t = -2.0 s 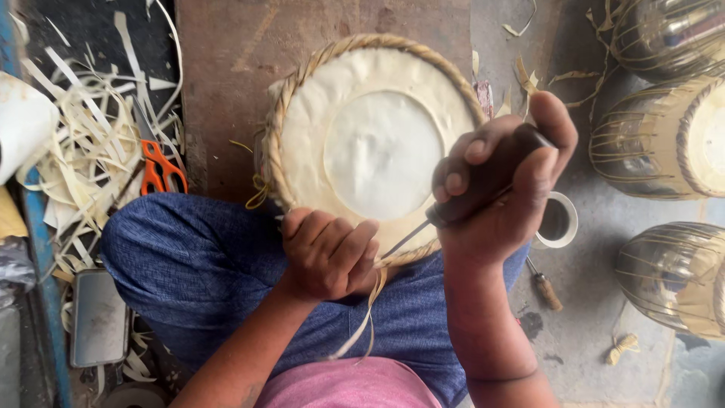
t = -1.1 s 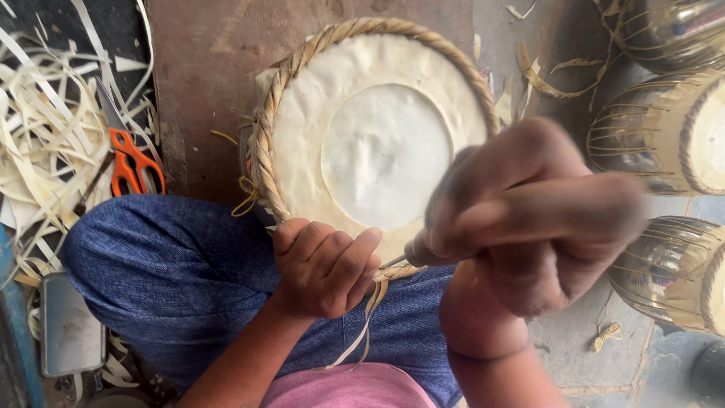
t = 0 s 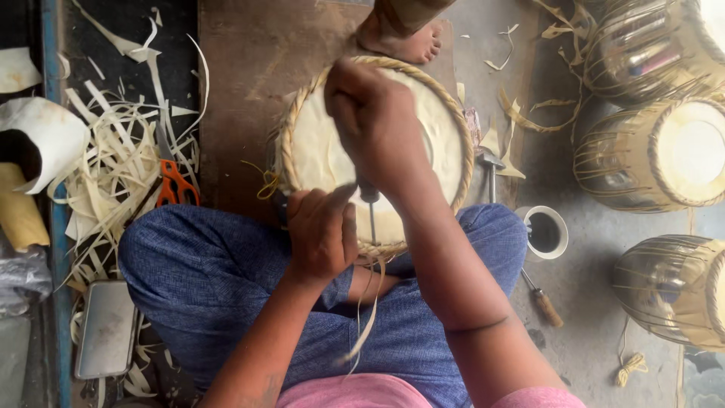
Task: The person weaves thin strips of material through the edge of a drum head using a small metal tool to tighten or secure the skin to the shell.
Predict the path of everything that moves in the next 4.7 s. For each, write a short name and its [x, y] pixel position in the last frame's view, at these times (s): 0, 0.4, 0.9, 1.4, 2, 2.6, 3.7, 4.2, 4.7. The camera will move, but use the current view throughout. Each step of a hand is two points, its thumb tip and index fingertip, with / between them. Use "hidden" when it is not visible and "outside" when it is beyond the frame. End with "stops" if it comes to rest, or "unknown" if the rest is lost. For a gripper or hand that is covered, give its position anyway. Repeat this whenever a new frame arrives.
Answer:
awl with dark wooden handle: [368, 190] [390, 183] [398, 233] [371, 219] [407, 201] [405, 193] stops
drum with cream skin and braided rim: [374, 159] [370, 155] [382, 165] [395, 173] [404, 168] [390, 168] stops
thin cream lacing strip: [359, 312] [359, 312] [359, 312] [359, 312] [359, 312] [350, 278] [330, 286] [331, 282] [332, 279]
left hand: [353, 203]/[354, 178] [344, 199]/[343, 161] [348, 201]/[349, 163] [356, 203]/[357, 166] [335, 247]/[332, 242] [352, 304]/[349, 308] [352, 282]/[356, 276] [343, 254]/[344, 249] [349, 253]/[350, 243]
right hand: [344, 100]/[340, 112] [410, 94]/[399, 108] [445, 146]/[420, 169] [392, 149]/[385, 137] [405, 113]/[396, 106] [384, 293]/[382, 285] [383, 290]/[380, 281] [392, 247]/[385, 241] [389, 245]/[385, 235]

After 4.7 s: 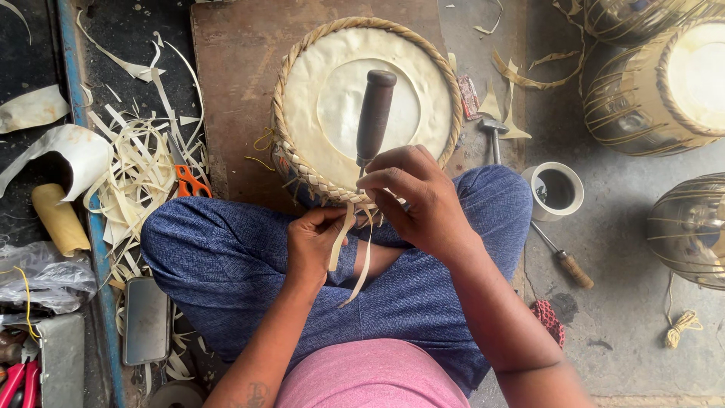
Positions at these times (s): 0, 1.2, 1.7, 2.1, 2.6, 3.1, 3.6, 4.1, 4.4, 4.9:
awl with dark wooden handle: [372, 127] [429, 122] [467, 215] [415, 317] [447, 334] stops
drum with cream skin and braided rim: [366, 118] [401, 122] [378, 129] [367, 104] [377, 119] [374, 121] [375, 126] [372, 124] [373, 133] [375, 124]
thin cream lacing strip: [338, 245] [387, 232] [394, 189] [400, 155] [389, 168] [427, 213] [433, 178] [397, 228] [391, 241] [399, 152]
left hand: [350, 219]/[351, 211] [379, 207]/[388, 191] [378, 210]/[389, 199] [365, 208]/[376, 194] [361, 215]/[363, 200] [367, 211]/[357, 204] [363, 218]/[359, 207] [358, 224]/[357, 205] [360, 223]/[359, 208] [363, 222]/[359, 204]
right hand: [373, 189]/[366, 177] [428, 52]/[440, 9] [449, 237]/[453, 196] [421, 339]/[425, 310] [377, 208]/[387, 180] [380, 207]/[379, 191] [413, 186]/[420, 186] [409, 251]/[398, 241] [400, 263]/[394, 263] [409, 334]/[401, 303]

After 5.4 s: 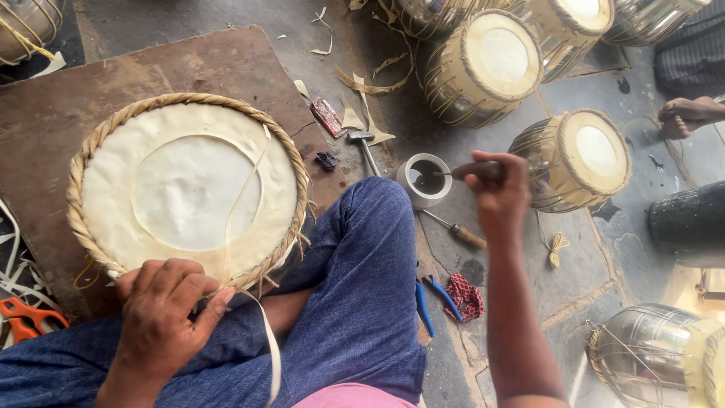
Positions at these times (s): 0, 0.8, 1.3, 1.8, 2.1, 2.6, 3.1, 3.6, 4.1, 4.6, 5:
awl with dark wooden handle: [473, 171] [353, 201] [211, 220] [116, 255] [131, 256] [153, 257] [195, 272] [174, 263] stops
drum with cream skin and braided rim: [190, 197] [185, 216] [176, 208] [163, 199] [163, 200] [181, 203] [196, 222] [199, 222] [193, 222] stops
thin cream lacing strip: [274, 349] [274, 349] [274, 349] [274, 349] [274, 349] [274, 349] [274, 349] [274, 349] [285, 309] [258, 360] [257, 358]
left hand: [231, 296]/[215, 288] [237, 281]/[224, 287] [228, 277]/[220, 273] [190, 278]/[184, 252] [187, 274]/[178, 252] [187, 274]/[176, 253] [188, 273]/[184, 256] [209, 302]/[206, 295] [195, 273]/[186, 252] [220, 335]/[219, 333] [231, 343]/[240, 346]
right hand: [468, 179]/[487, 160] [398, 143]/[390, 120] [255, 180]/[228, 175] [119, 197]/[135, 232] [142, 158]/[155, 187] [120, 197]/[127, 223] [186, 193]/[170, 206] [271, 323]/[252, 321] [253, 342]/[249, 359] outside/[260, 406] [300, 364]/[297, 362]

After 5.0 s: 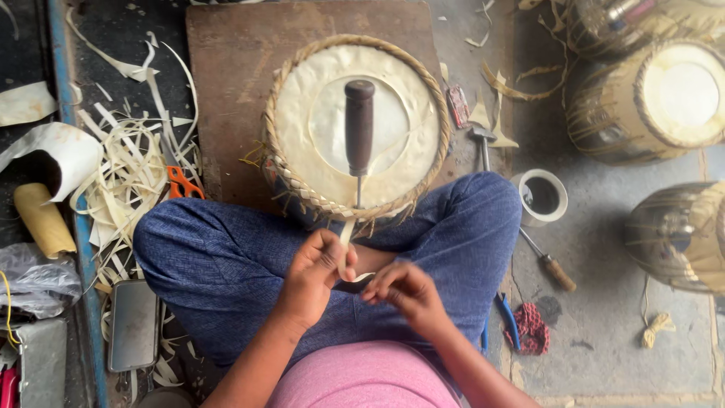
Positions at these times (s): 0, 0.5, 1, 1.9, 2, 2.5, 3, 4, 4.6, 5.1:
awl with dark wooden handle: [359, 139] [359, 139] [359, 139] [351, 142] [351, 143] [354, 141] [354, 141] [354, 141] [377, 163] [373, 158]
thin cream lacing strip: [349, 267] [342, 269] [347, 267] [337, 259] [336, 259] [335, 254] [344, 252] [347, 249] [355, 247] [356, 247]
left hand: [337, 244]/[341, 251] [354, 254]/[360, 248] [372, 270]/[375, 257] [336, 232]/[337, 225] [336, 231]/[336, 223] [343, 226]/[345, 223] [349, 223]/[352, 227] [350, 223]/[349, 222] [354, 227]/[337, 237] [352, 227]/[344, 222]
right hand: [381, 289]/[379, 285] [378, 279]/[377, 244] [380, 268]/[372, 234] [316, 87]/[323, 80] [315, 88]/[322, 80] [353, 166]/[375, 130] [368, 226]/[369, 215] [378, 202]/[392, 194] [371, 102]/[374, 90] [370, 102]/[368, 84]

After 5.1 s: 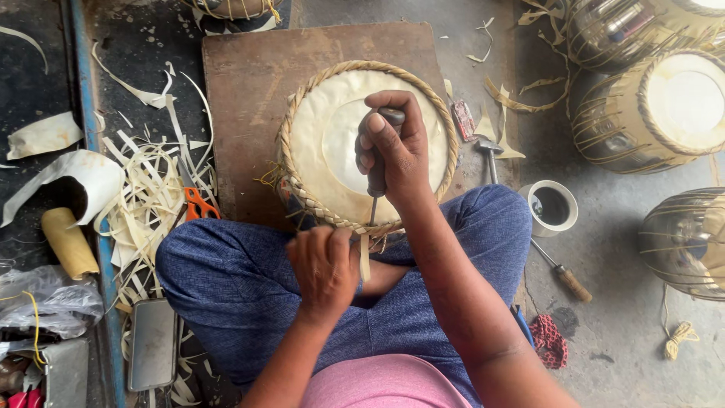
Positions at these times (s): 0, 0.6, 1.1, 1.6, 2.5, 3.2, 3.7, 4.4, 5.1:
awl with dark wooden handle: [378, 170] [383, 130] [418, 105] [424, 307] hidden [437, 343] [437, 342] [438, 135] [397, 125]
drum with cream skin and braided rim: [367, 151] [366, 134] [365, 122] [372, 128] [371, 139] [374, 142] [363, 138] [354, 126] [347, 122]
thin cream lacing strip: [365, 258] [374, 244] [386, 218] [390, 183] [428, 185] [435, 190] [392, 154] stops
left hand: [361, 239]/[352, 234] [374, 219]/[393, 204] [379, 223]/[394, 207] [369, 227]/[385, 209] [375, 235]/[369, 220] [395, 231]/[382, 223] [388, 233]/[392, 205] [392, 233]/[394, 209] [395, 233]/[394, 205]
right hand: [375, 120]/[374, 103] [378, 103]/[389, 68] [471, 28]/[443, 28] [421, 333]/[394, 298] [406, 191]/[410, 189] [404, 188]/[405, 187] [422, 341]/[418, 325] [487, 138]/[505, 113] [403, 113]/[420, 73]

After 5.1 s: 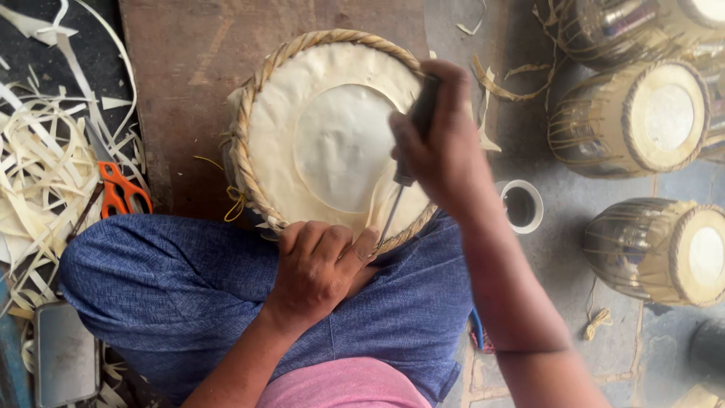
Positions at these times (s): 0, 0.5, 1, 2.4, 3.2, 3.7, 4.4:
awl with dark wooden handle: [408, 159] [438, 204] [463, 247] [432, 306] [411, 301] [372, 302] [373, 323]
thin cream lacing strip: [389, 193] [389, 193] [389, 193] [389, 193] [389, 193] [389, 193] [396, 280]
thin cream lacing strip: [375, 193] [375, 193] [375, 193] [375, 193] [375, 193] [375, 193] [401, 290]
left hand: [370, 259]/[375, 230] [352, 260]/[343, 258] [343, 251]/[341, 261] [366, 250]/[358, 249] [368, 249]/[353, 239] [356, 252]/[348, 235] [358, 230]/[352, 225]
right hand: [401, 117]/[434, 70] [469, 206]/[449, 195] [501, 276]/[455, 250] [431, 332]/[432, 281] [402, 320]/[410, 274] [368, 322]/[374, 272] [381, 265]/[385, 225]

